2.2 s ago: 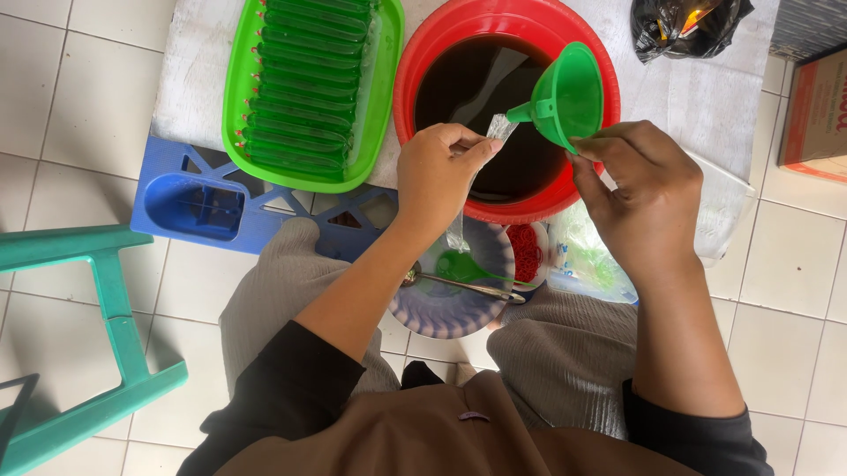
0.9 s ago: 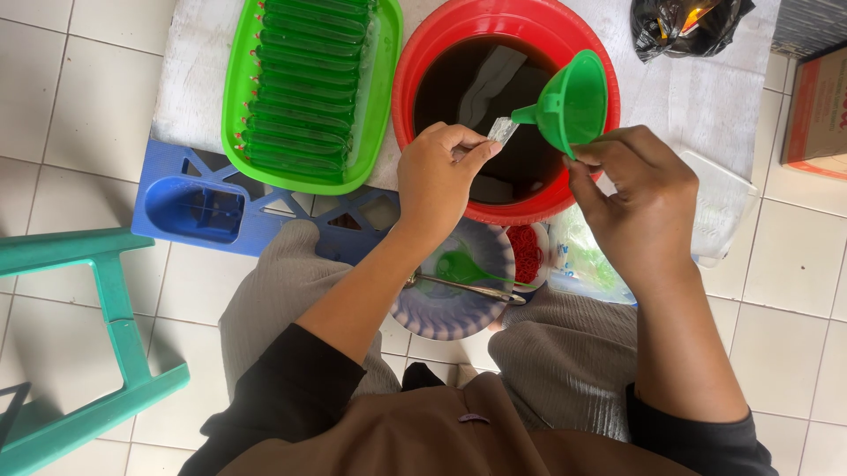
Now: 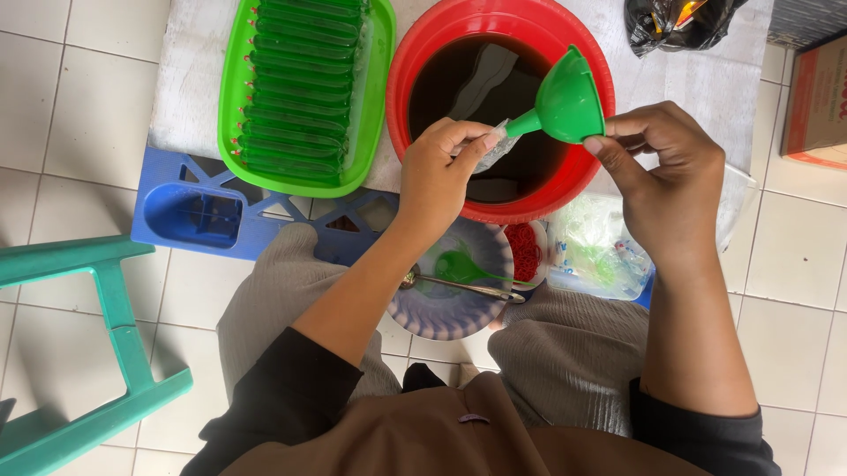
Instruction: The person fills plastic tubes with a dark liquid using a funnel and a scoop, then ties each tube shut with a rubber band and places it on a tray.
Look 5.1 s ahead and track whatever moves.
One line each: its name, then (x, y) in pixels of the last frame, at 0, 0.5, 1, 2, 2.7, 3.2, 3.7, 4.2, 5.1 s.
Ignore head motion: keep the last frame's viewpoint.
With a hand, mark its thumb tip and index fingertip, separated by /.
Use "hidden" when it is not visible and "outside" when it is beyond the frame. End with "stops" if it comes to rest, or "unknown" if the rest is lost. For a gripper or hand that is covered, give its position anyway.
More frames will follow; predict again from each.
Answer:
green plastic funnel: (566, 102) (570, 100) (549, 104) (550, 109) (494, 100) (466, 119) (493, 191) (505, 210) (505, 215)
clear plastic tube: (494, 149) (498, 147) (491, 159) (489, 159) (467, 172) hidden hidden hidden hidden
green plastic scoop: (463, 268) (463, 268) (463, 268) (463, 268) (463, 268) (484, 257) (463, 187) (444, 127) (537, 120)
left hand: (489, 139)/(499, 137) (495, 140)/(500, 136) (495, 139)/(497, 141) (519, 159)/(520, 130) (484, 128)/(481, 127) (460, 141)/(460, 133) (470, 208)/(472, 199) (481, 230)/(483, 220) (478, 238)/(486, 220)
right hand: (593, 138)/(602, 133) (589, 140)/(599, 136) (564, 144)/(567, 149) (566, 140)/(572, 148) (505, 268)/(504, 265) (510, 265)/(507, 257) (503, 199)/(510, 200) (474, 159)/(471, 156) (557, 147)/(560, 147)

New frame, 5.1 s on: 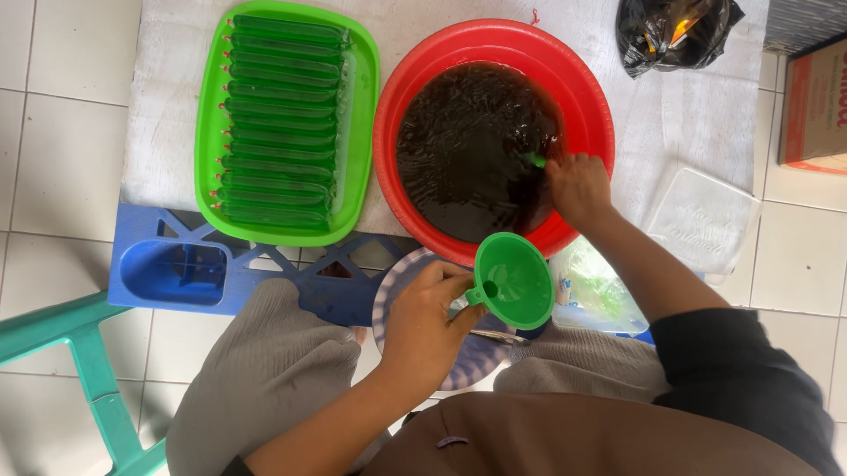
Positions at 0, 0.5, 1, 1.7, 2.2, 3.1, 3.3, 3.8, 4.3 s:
green plastic funnel: (511, 282) (522, 287) (528, 292) (538, 296) (543, 301) stops
green plastic scoop: (536, 161) (471, 223) (446, 127) (508, 139) (481, 208) (533, 123) (520, 100) (452, 135) (472, 216)
left hand: (483, 309)/(490, 287) (494, 310)/(499, 286) (494, 310)/(500, 288) (503, 312)/(509, 291) stops
right hand: (556, 179)/(559, 178) (490, 238)/(501, 228) (468, 147)/(477, 141) (529, 159)/(538, 156) (503, 225)/(511, 218) (566, 139)/(565, 140) (536, 120)/(548, 116) (480, 156)/(489, 156) (500, 232)/(507, 231)

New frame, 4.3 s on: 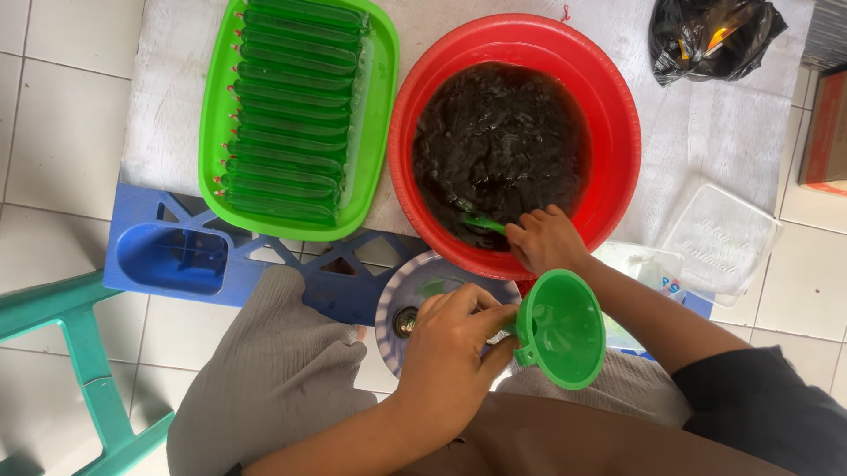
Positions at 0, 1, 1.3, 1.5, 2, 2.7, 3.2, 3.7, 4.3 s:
green plastic funnel: (560, 329) (555, 320) (489, 220) (458, 182) (454, 143) (468, 116) (500, 141) (515, 156) (512, 134)
clear plastic tube: hidden hidden hidden hidden (398, 204) (417, 180) (454, 204) (490, 227) (479, 207)
green plastic scoop: (484, 223) (552, 118) (534, 166) (516, 179) (468, 213) (507, 165) (633, 99) (596, 136) (686, 124)
left hand: (518, 340)/(528, 317) (511, 334)/(519, 302) (463, 259)/(460, 232) (438, 228)/(434, 208) (429, 190)/(421, 174) (447, 175)/(443, 158) (484, 189)/(472, 191) (511, 195)/(504, 186) (491, 181)/(485, 169)
right hand: (509, 239)/(517, 238) (585, 135)/(580, 143) (549, 176)/(556, 177) (522, 200)/(534, 192) (493, 228)/(508, 225) (552, 197)/(564, 208) (700, 168)/(716, 203) (684, 214)/(698, 238) (693, 197)/(725, 199)

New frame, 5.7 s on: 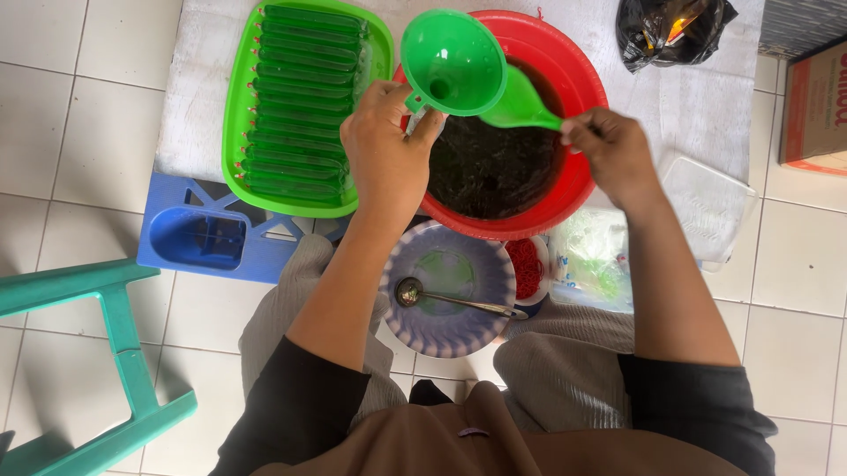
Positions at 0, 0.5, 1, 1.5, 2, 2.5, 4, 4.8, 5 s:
green plastic funnel: (451, 65) (486, 95) (486, 100) (484, 84) (476, 74) (469, 70) (488, 97) (484, 82) (482, 77)
clear plastic tube: hidden (466, 162) (469, 158) (464, 147) (457, 138) (451, 135) (471, 149) hidden hidden
green plastic scoop: (520, 104) (576, 55) (545, 66) (578, 44) (495, 164) (469, 192) (545, 63) (556, 76) (505, 150)
left hand: (443, 108)/(434, 100) (479, 134)/(467, 130) (480, 133)/(475, 120) (475, 125)/(466, 116) (467, 116)/(458, 108) (458, 112)/(452, 106) (483, 129)/(472, 125) (475, 122)/(469, 109) (474, 118)/(465, 110)
right hand: (566, 128)/(564, 136) (649, 95)/(647, 107) (617, 112)/(626, 115) (624, 94)/(638, 88) (525, 178)/(531, 173) (506, 199)/(505, 201) (626, 101)/(631, 97) (586, 114)/(592, 104) (538, 166)/(542, 156)

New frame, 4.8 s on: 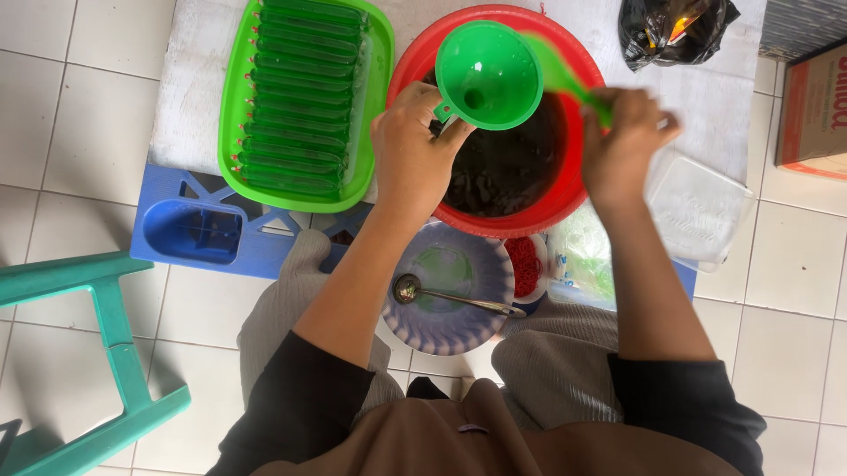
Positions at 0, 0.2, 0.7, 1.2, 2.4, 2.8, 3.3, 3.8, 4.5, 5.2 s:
green plastic funnel: (487, 77) (485, 72) (479, 68) (470, 63) (509, 98) (508, 97) (502, 85) (495, 78) (484, 73) (513, 100)
green plastic scoop: (559, 73) (504, 146) (466, 190) (520, 121) (589, 66) (577, 69) (552, 132) (477, 195) (553, 84) (607, 62)
left hand: (477, 117)/(472, 103) (476, 113)/(467, 105) (469, 106)/(462, 100) (462, 104)/(454, 99) (499, 131)/(492, 123) (498, 129)/(490, 122) (491, 123)/(476, 119) (487, 115)/(477, 117) (475, 112)/(465, 108) (503, 136)/(493, 132)
right hand: (588, 112)/(594, 101) (537, 163)/(542, 154) (502, 194)/(502, 198) (567, 142)/(564, 142) (669, 111)/(671, 108) (641, 118)/(656, 116) (563, 146)/(571, 135) (513, 197)/(511, 200) (594, 117)/(593, 114) (680, 102)/(676, 103)

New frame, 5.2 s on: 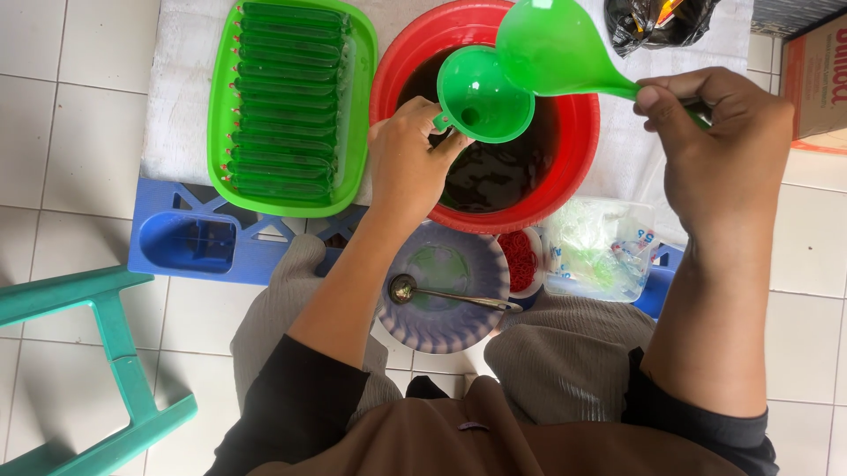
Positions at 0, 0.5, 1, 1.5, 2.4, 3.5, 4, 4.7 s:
green plastic funnel: (483, 95) (481, 90) (480, 90) (480, 90) (472, 90) (529, 107) (477, 284) (424, 277)
clear plastic tube: hidden hidden hidden hidden hidden (474, 169) (479, 150) (488, 178)
green plastic scoop: (562, 53) (557, 53) (553, 52) (554, 52) (615, 93) (453, 264) stops
left hand: (476, 132)/(466, 128) (476, 128)/(462, 125) (475, 127)/(464, 123) (476, 128)/(464, 123) (469, 126)/(455, 122) (502, 148)/(495, 133) (487, 138)/(490, 134) (509, 155)/(512, 143)
right hand: (648, 88)/(644, 90) (642, 91)/(644, 88) (642, 92)/(644, 86) (642, 92)/(644, 86) (657, 152)/(669, 146) (558, 143)/(565, 133) (476, 285)/(483, 284) (509, 162)/(521, 147)

